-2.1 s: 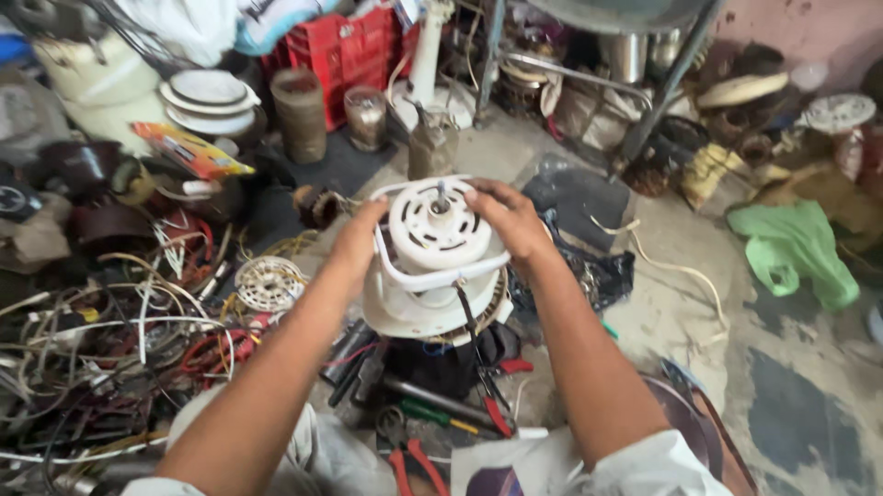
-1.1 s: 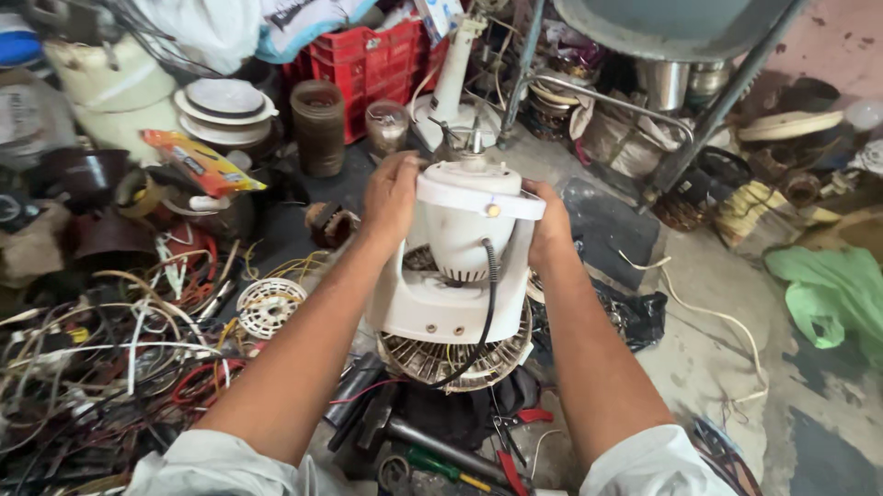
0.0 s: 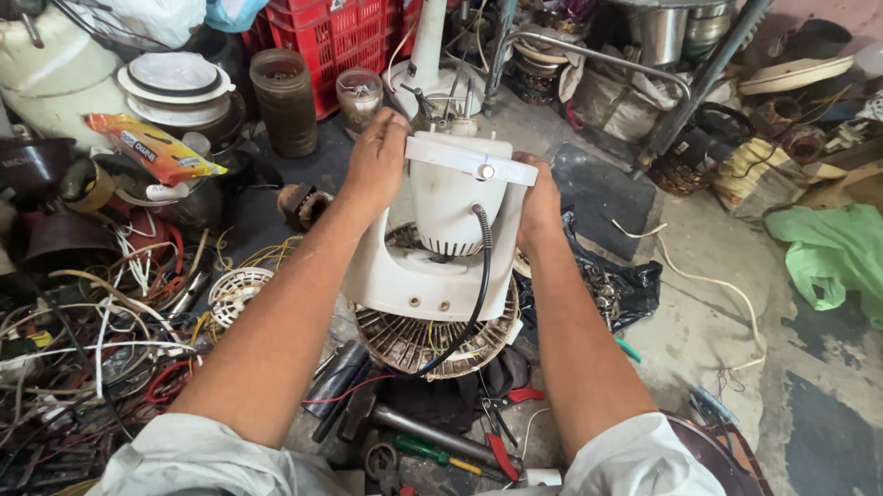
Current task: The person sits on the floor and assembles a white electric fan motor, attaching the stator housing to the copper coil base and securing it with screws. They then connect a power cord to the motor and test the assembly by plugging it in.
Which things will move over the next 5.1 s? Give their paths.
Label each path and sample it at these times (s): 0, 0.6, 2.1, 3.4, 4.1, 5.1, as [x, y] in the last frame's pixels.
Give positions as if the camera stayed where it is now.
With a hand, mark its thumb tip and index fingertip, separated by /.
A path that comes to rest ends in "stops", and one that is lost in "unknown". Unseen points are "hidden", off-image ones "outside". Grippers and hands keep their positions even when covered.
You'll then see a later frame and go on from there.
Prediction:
white fan motor assembly: [444, 220] [443, 220] [443, 220] [429, 259] [407, 293] [401, 308]
left hand: [398, 118]/[404, 135] [397, 115]/[403, 128] [393, 119]/[401, 130] [344, 186]/[366, 181] [312, 267]/[332, 237] [353, 236]/[349, 218]
right hand: [533, 161]/[511, 155] [546, 157]/[510, 163] [545, 160]/[508, 164] [521, 194]/[498, 199] [489, 265]/[490, 230] [407, 234]/[395, 217]

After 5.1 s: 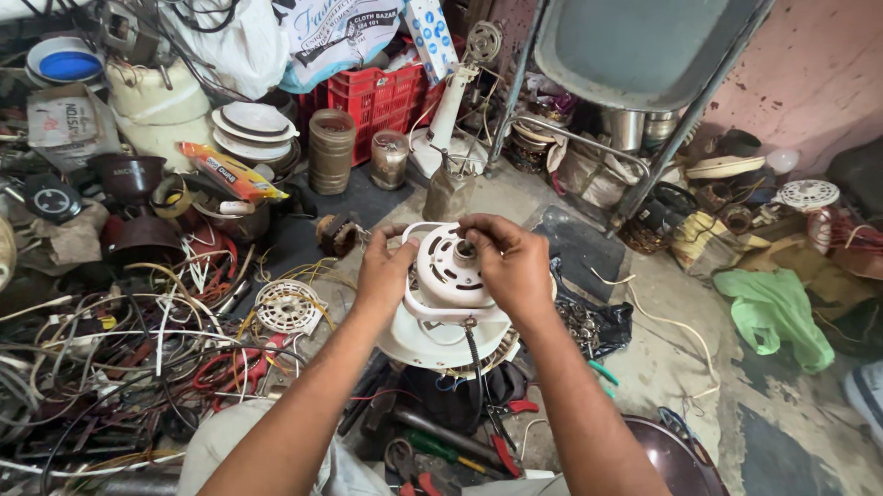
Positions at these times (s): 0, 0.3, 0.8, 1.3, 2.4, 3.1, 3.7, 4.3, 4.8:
right hand: [472, 232]/[465, 221] [464, 231]/[469, 226] [479, 246]/[475, 239] [449, 247]/[482, 237] [445, 246]/[484, 243] [481, 248]/[468, 236] [453, 248]/[484, 239] [446, 255]/[497, 241] [581, 262]/[561, 276]

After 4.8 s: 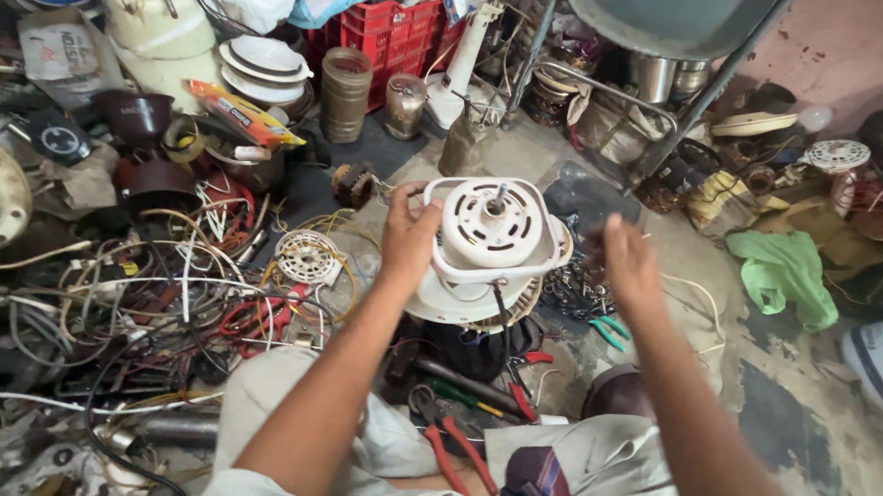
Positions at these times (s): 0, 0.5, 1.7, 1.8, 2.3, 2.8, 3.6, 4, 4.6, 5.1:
white fan motor assembly: [487, 248] [477, 239] [479, 238] [478, 238] [479, 214] [470, 208] [470, 208] [470, 213] stops
left hand: [438, 203]/[428, 186] [429, 187]/[424, 179] [433, 177]/[432, 174] [432, 176]/[432, 174] [435, 135]/[437, 148] [425, 121]/[424, 143] [427, 123]/[427, 144] [427, 133]/[425, 153] [431, 149]/[440, 145] [433, 143]/[433, 161]
right hand: [616, 220]/[591, 234] [562, 253]/[556, 243] [468, 287]/[466, 276] [468, 288]/[462, 279] [507, 268]/[538, 249] [499, 259]/[530, 240] [505, 259]/[525, 241] [500, 268]/[524, 247] [482, 289]/[525, 267] [488, 284]/[525, 264]

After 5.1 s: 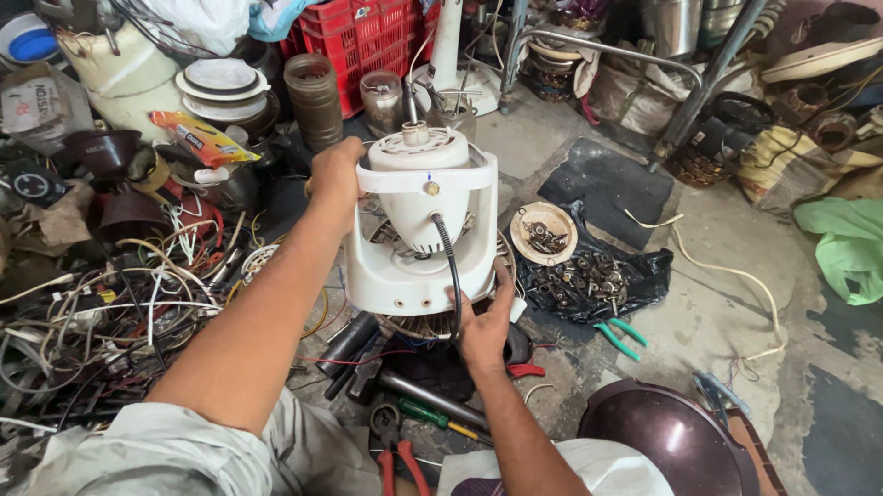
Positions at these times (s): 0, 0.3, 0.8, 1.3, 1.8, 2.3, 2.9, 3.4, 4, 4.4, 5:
white fan motor assembly: [422, 220] [422, 217] [424, 218] [432, 219] [471, 215] [488, 219] [495, 216] [477, 216] [478, 221] [472, 224] [473, 227]
left hand: [358, 145]/[368, 163] [362, 141]/[368, 162] [364, 141]/[370, 164] [375, 141]/[383, 162] [443, 125]/[396, 137] [469, 133]/[430, 134] [498, 138]/[440, 126] [461, 129]/[420, 116] [454, 146]/[429, 127] [422, 166]/[426, 144] [424, 167]/[423, 140]
right hand: [451, 290]/[497, 263] [452, 288]/[498, 262] [470, 277]/[497, 259] [491, 256]/[501, 229] [507, 263]/[523, 227] [485, 264]/[546, 254] [487, 261]/[546, 251] [490, 258]/[539, 248] [477, 266]/[541, 254] [471, 274]/[537, 262] [469, 277]/[535, 268]

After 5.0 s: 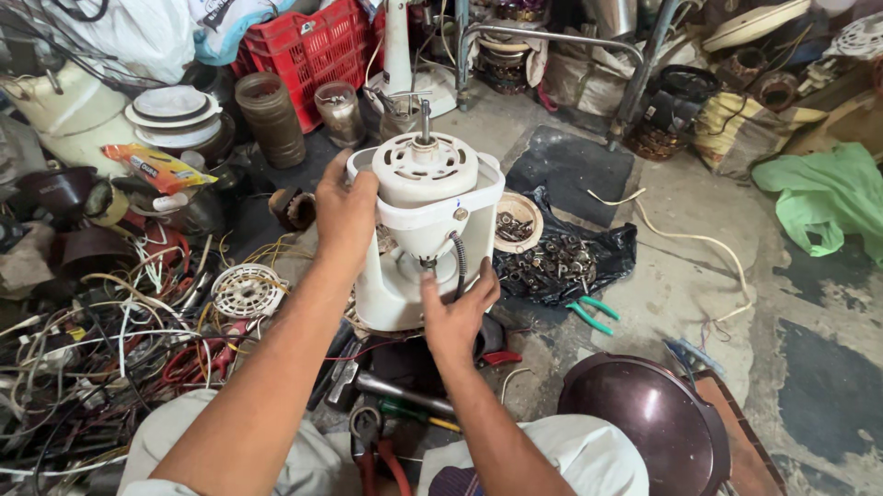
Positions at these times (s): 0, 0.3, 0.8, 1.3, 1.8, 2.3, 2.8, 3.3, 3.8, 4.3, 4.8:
white fan motor assembly: [425, 227] [426, 230] [418, 239] [422, 239] [424, 245] [429, 244] [427, 247] [432, 250] [430, 246] [439, 247] [434, 252]
left hand: [369, 174]/[366, 147] [368, 176]/[366, 149] [354, 197]/[350, 168] [358, 212]/[347, 181] [355, 218]/[344, 190] [341, 209]/[345, 194] [339, 207]/[346, 195] [337, 210]/[345, 201] [333, 212]/[347, 202] [347, 212]/[346, 199] [417, 272]/[396, 206]
right hand: [427, 276]/[491, 260] [439, 283]/[492, 263] [409, 285]/[496, 260] [418, 292]/[499, 259] [481, 193]/[472, 183] [480, 199]/[469, 178] [479, 194]/[464, 174] [479, 190]/[466, 178] [533, 262]/[527, 255] [467, 359]/[485, 327] [466, 347]/[483, 319]

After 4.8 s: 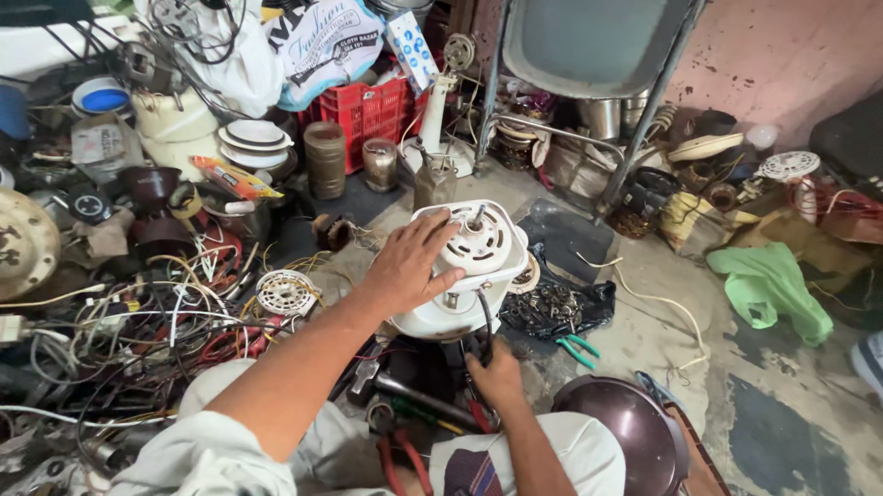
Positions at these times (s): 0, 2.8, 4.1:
white fan motor assembly: [462, 269] [463, 289] [463, 289]
metal bolt: hidden [47, 445] [200, 429]
left hand: [460, 271]/[453, 223] [58, 442]/[55, 433] outside
right hand: [468, 356]/[485, 336] [494, 318]/[521, 283] [203, 438]/[203, 436]

